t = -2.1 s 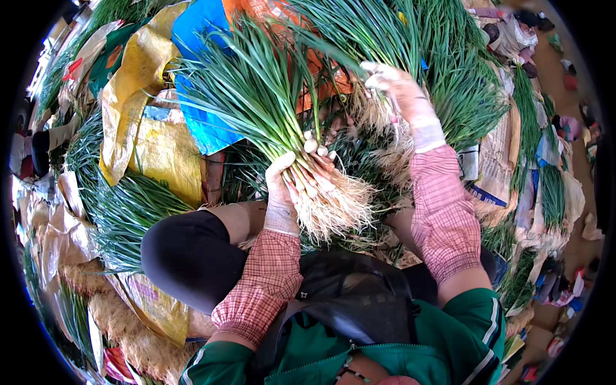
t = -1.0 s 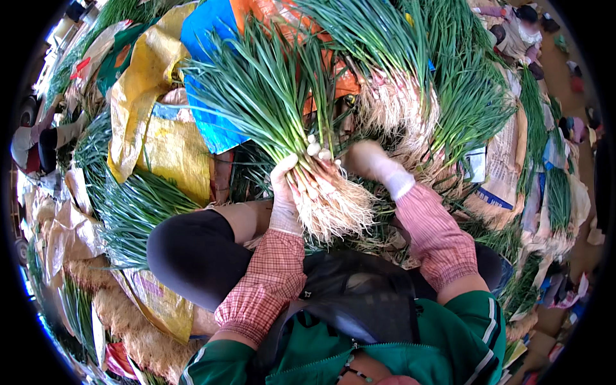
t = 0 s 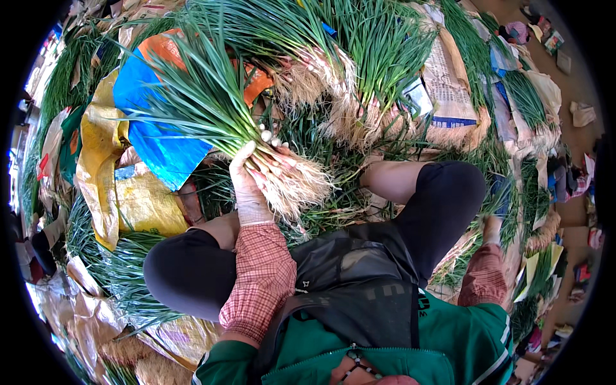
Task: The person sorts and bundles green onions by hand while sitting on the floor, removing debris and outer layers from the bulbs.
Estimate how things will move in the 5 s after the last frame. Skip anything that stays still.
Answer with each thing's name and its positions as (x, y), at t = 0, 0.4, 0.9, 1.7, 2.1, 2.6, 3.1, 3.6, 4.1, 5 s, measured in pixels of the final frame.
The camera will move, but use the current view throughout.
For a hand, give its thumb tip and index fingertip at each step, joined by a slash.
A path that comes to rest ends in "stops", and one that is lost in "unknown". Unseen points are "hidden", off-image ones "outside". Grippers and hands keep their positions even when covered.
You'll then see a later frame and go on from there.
small handful of green onions: (493, 197) (475, 214) (477, 226) (455, 218) hidden hidden hidden hidden hidden hidden
left hand: (251, 144)/(261, 129) (237, 145)/(247, 133) (239, 142)/(253, 125) (238, 141)/(248, 124) (228, 140)/(238, 120) (231, 144)/(249, 124) (251, 143)/(260, 131) (259, 143)/(264, 131) (246, 143)/(261, 120) (250, 141)/(260, 126)
right hand: (485, 215)/(486, 214) (474, 225)/(473, 227) (480, 227)/(475, 229) (461, 225)/(458, 222) (451, 170)/(452, 169) (311, 63)/(319, 63) (270, 113)/(268, 117) (264, 120)/(264, 124) (303, 69)/(310, 70) (276, 114)/(279, 122)

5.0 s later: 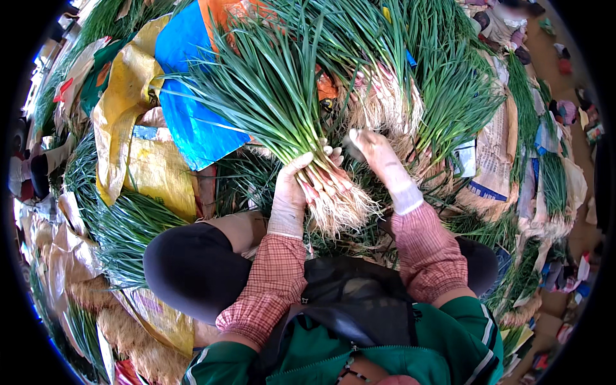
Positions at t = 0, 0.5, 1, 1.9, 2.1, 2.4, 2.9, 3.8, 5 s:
large bunch of green onions: (298, 142) (282, 150) (269, 146) (294, 145) (297, 145) (294, 145) (293, 148) (295, 151) (307, 150)
left hand: (308, 156)/(323, 141) (277, 166)/(302, 142) (265, 163)/(288, 139) (298, 159)/(312, 142) (305, 160)/(316, 144) (302, 159)/(313, 142) (295, 158)/(313, 141) (292, 165)/(312, 144) (314, 165)/(332, 150)
right hand: (345, 137)/(342, 142) (340, 147)/(344, 155) (355, 119)/(351, 128) (323, 137)/(330, 134) (327, 137)/(331, 133) (341, 119)/(338, 121) (342, 134)/(328, 140) (518, 232)/(518, 228) (358, 133)/(349, 130)

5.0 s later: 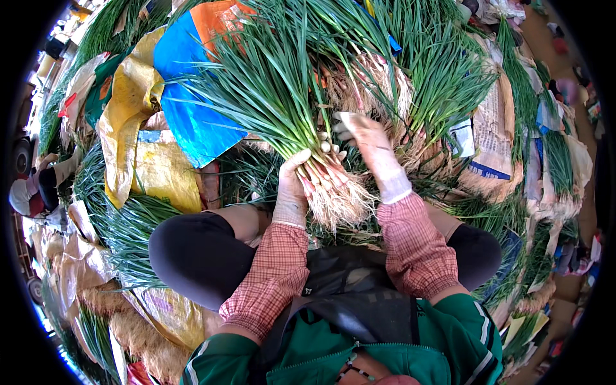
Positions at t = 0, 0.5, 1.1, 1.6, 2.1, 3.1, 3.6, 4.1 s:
large bunch of green onions: (298, 138) (274, 143) (291, 137) (295, 145) (303, 146) (283, 148) (294, 148) (306, 150)
left hand: (305, 151)/(323, 136) (269, 158)/(297, 133) (293, 152)/(309, 143) (301, 157)/(318, 146) (311, 160)/(325, 151) (277, 163)/(309, 138) (293, 160)/(320, 148) (319, 168)/(328, 160)
right hand: (347, 118)/(340, 118) (318, 159)/(323, 164) (312, 119)/(308, 124) (345, 119)/(334, 126) (335, 133)/(327, 136) (414, 110)/(410, 110) (393, 105)/(381, 106) (334, 138)/(334, 138)

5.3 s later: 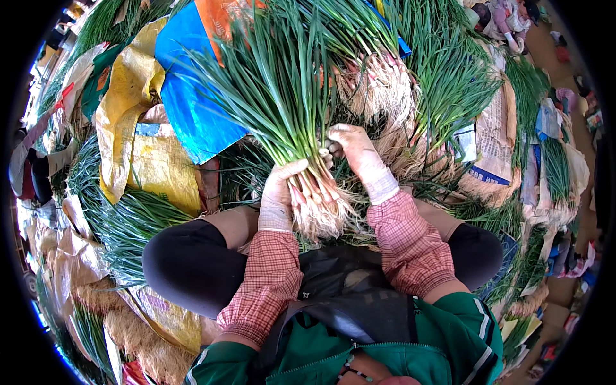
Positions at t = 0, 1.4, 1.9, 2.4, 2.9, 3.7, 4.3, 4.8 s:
large bunch of green onions: (298, 146) (295, 146) (281, 150) (287, 148) (287, 147) (306, 124) (294, 46) outside
left hand: (304, 162)/(318, 148) (286, 158)/(313, 138) (274, 165)/(302, 138) (287, 162)/(312, 144) (287, 161)/(310, 139) (298, 128)/(329, 103) (303, 6)/(322, 4) outside
right hand: (328, 132)/(324, 138) (330, 113)/(318, 122) (337, 134)/(340, 132) (309, 119)/(315, 115) (320, 124)/(314, 123) (315, 208)/(341, 146) (422, 168)/(401, 165) (405, 150)/(399, 124)

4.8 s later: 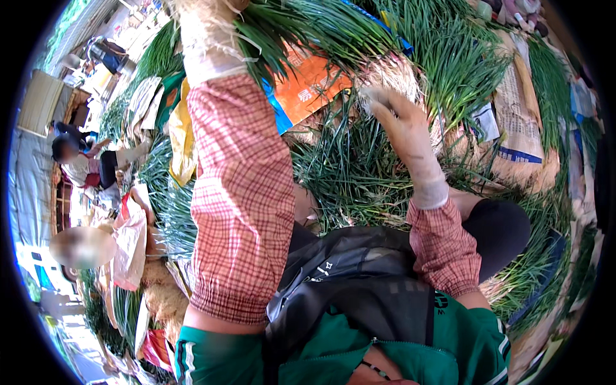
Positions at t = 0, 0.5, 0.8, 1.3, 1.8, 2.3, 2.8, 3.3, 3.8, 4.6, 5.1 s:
large bunch of green onions: (241, 21) (244, 31) (228, 43) (99, 135) (135, 235) (194, 246) (199, 235) (199, 211) stops
left hand: outside (221, 53)/(229, 49) (195, 36)/(203, 31) (133, 134)/(138, 126) (148, 234)/(150, 228) (238, 234)/(242, 233) (237, 232)/(219, 238) (225, 236)/(208, 254) (169, 202)/(154, 196) (389, 127)/(395, 134) (384, 143)/(387, 151)
right hand: (376, 106)/(370, 89) (326, 13)/outside (285, 71)/(309, 19) (371, 206)/(369, 192) (392, 112)/(386, 98) (341, 171)/(340, 160) (337, 178)/(335, 168) (381, 146)/(378, 134) (389, 75)/(388, 65) (405, 126)/(393, 135) (406, 120)/(398, 116)

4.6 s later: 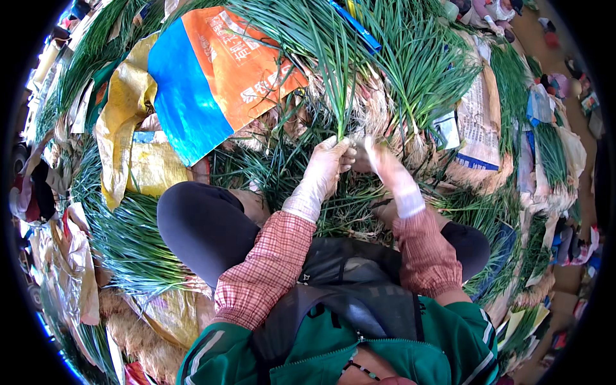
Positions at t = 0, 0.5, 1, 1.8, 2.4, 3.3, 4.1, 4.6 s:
thin bunch of green onions: (341, 120) (340, 130) (325, 128) (325, 125) (309, 109) (318, 114) (328, 120) (284, 104)
loose bundle of green onions: (422, 96) (422, 96) (422, 96) (422, 96) (433, 86) (397, 79) stops
single green onion: hidden hidden hidden hidden hidden hidden (376, 103) (403, 116)
left hand: (345, 137)/(352, 145) (339, 154)/(342, 163) (349, 148)/(359, 146) (338, 135)/(343, 136) (327, 123)/(335, 116) (338, 128)/(346, 124) (342, 136)/(345, 130) (307, 120)/(311, 112)
right hand: (365, 137)/(348, 144) (361, 125)/(352, 120) (416, 121)/(418, 120) (355, 170)/(353, 170) (439, 101)/(444, 93) (388, 115)/(389, 111) (370, 119)/(362, 123) (402, 116)/(403, 107)

